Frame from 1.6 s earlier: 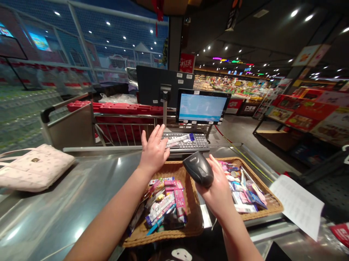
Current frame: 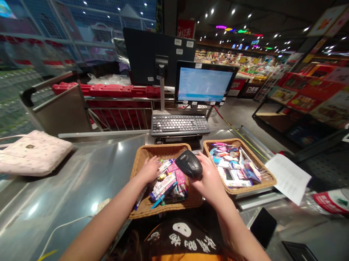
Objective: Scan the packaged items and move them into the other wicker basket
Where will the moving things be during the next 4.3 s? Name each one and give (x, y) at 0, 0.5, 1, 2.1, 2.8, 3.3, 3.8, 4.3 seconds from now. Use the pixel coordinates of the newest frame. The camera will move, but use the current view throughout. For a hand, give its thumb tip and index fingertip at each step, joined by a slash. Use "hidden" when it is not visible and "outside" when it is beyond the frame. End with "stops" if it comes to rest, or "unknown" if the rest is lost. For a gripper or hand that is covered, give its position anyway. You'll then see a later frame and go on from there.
black barcode scanner: (189, 165) (217, 160) (274, 157) (309, 160) (300, 158) (278, 144) (240, 135) (231, 140)
blue flat packet: hidden hidden hidden (252, 175) (240, 157) (224, 129) (201, 119) (197, 118)
left hand: (159, 171)/(162, 165) (183, 163)/(182, 158) unknown
right hand: (193, 175)/(188, 163) (220, 171)/(215, 157) (271, 167)/(274, 148) (301, 166)/(308, 154) (292, 164)/(296, 152) (273, 152)/(279, 134) (239, 145)/(238, 129) (232, 150)/(228, 137)

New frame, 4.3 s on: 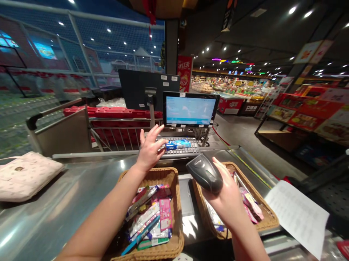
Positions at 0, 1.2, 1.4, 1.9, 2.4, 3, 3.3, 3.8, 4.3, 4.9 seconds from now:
black barcode scanner: (205, 173) (176, 191) (175, 192) (177, 194) (220, 192) (281, 195) (281, 193) (284, 197) (294, 203) (293, 202)
blue flat packet: (178, 144) (155, 189) (153, 200) (152, 203) stops
pink flat packet: (241, 210) (241, 210) (241, 210) (241, 210) (241, 210) (241, 210) (251, 209) (250, 208) (250, 211) (248, 201)
left hand: (164, 147)/(167, 145) (142, 194)/(144, 193) (146, 203)/(148, 200) (150, 205)/(149, 192) (189, 194)/(189, 183) (248, 217)/(244, 197) (245, 216)/(243, 197) (243, 217)/(244, 200) (246, 220)/(240, 203) (234, 205)/(238, 192)
right hand: (206, 185)/(201, 170) (180, 204)/(174, 190) (178, 206)/(173, 192) (182, 209)/(175, 194) (223, 207)/(220, 187) (273, 203)/(279, 186) (276, 202)/(282, 184) (277, 205)/(283, 187) (288, 213)/(293, 194) (287, 211)/(290, 192)

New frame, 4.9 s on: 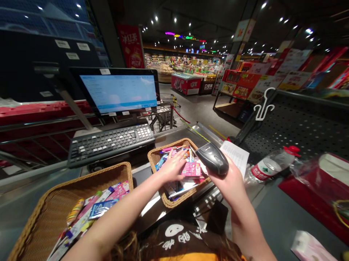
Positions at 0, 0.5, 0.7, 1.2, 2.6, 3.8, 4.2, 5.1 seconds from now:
black barcode scanner: (213, 159) (195, 159) (181, 161) (138, 153) (110, 180) (149, 162) (176, 145) (178, 139)
pink flat packet: (191, 170) (174, 149) (168, 146) (140, 133) (103, 176) (120, 220) stops
left hand: (184, 177)/(187, 164) (162, 159)/(163, 144) (153, 155)/(154, 139) (126, 147)/(122, 129) (78, 202)/(75, 183) (128, 192)/(128, 183) (166, 171)/(161, 164) (163, 163)/(163, 161)
right hand: (209, 168)/(212, 152) (191, 170)/(195, 152) (181, 172)/(181, 154) (144, 166)/(137, 151) (111, 193)/(107, 180) (149, 172)/(147, 161) (174, 153)/(175, 147) (177, 147)/(177, 144)

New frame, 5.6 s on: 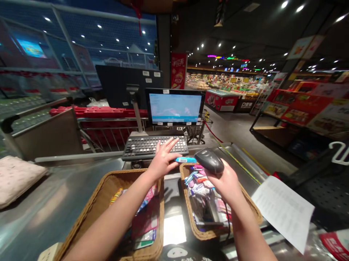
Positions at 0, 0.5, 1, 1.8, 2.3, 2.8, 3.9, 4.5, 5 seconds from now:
black barcode scanner: (209, 162) (189, 163) (169, 172) (162, 174) (148, 178) (140, 183) (149, 188) (208, 173) (228, 166)
light blue slim tube: (186, 159) (166, 150) (153, 143) (144, 150) (128, 171) (113, 201) hidden hidden hidden
left hand: (179, 162)/(182, 158) (156, 152)/(160, 149) (144, 145)/(148, 141) (133, 154)/(138, 150) (119, 176)/(123, 171) (107, 205)/(112, 200) (118, 199)/(122, 195) (182, 174)/(183, 166) (201, 164)/(206, 156)
right hand: (207, 170)/(207, 165) (188, 174)/(187, 158) (171, 186)/(166, 170) (162, 188)/(159, 171) (149, 191)/(147, 174) (140, 197)/(137, 180) (151, 202)/(148, 184) (205, 183)/(205, 169) (224, 174)/(225, 164)

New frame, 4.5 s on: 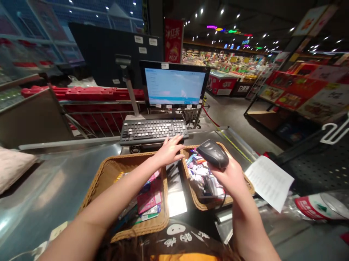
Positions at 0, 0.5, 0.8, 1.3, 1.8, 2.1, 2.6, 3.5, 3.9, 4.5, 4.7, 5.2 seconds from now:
black barcode scanner: (213, 154) (231, 148) (232, 145) (235, 148) (234, 152) (233, 151) (221, 145) (177, 141) (173, 150) (159, 158) (154, 161) (144, 164)
pink and purple slim stick: (202, 151) (202, 151) (203, 149) (203, 149) (204, 150) (205, 151) (193, 140) (157, 128) (148, 134) (132, 157) (123, 167) (114, 187)
left hand: (184, 157)/(185, 149) (201, 147)/(205, 139) (199, 145)/(199, 146) (198, 148)/(198, 148) (199, 153)/(197, 154) (201, 149)/(201, 151) (185, 139)/(182, 142) (143, 131)/(143, 132) (133, 137)/(134, 137) (115, 164)/(117, 164) (110, 173)/(111, 175) (110, 187)/(110, 189)
right hand: (210, 164)/(210, 151) (228, 155)/(228, 146) (230, 152)/(229, 144) (232, 154)/(231, 148) (230, 159)/(232, 147) (231, 158)/(231, 149) (219, 154)/(221, 142) (179, 151)/(176, 139) (174, 160)/(171, 148) (162, 170)/(159, 158) (157, 172)/(153, 158) (148, 176)/(144, 161)

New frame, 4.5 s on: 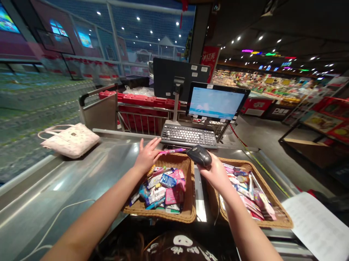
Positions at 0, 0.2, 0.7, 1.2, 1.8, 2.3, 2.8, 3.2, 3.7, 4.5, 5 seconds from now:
black barcode scanner: (199, 156) (194, 157) (185, 158) (195, 161) (237, 168) (280, 173) (283, 173) (284, 175) (265, 168) (223, 164) (203, 165)
pink and purple slim stick: (173, 151) (163, 157) (152, 172) hidden hidden (165, 172) (165, 172) (165, 172) hidden hidden hidden
small orange bottle: hidden hidden hidden hidden hidden hidden (247, 181) (246, 175) (235, 151) (203, 139) (186, 138)
left hand: (162, 153)/(162, 154) (155, 159)/(155, 161) (150, 171)/(150, 173) (166, 167)/(164, 168) (219, 166)/(220, 159) (247, 179)/(248, 171) (250, 179)/(250, 171) (242, 175)/(240, 172) (230, 155)/(226, 151) (195, 144)/(195, 138) (180, 143)/(180, 138)
right hand: (200, 166)/(198, 156) (195, 167)/(193, 155) (187, 168)/(185, 156) (196, 171)/(194, 159) (236, 178)/(235, 165) (276, 181)/(276, 172) (280, 181)/(279, 174) (281, 182)/(280, 173) (264, 179)/(268, 162) (225, 177)/(222, 159) (207, 177)/(202, 160)

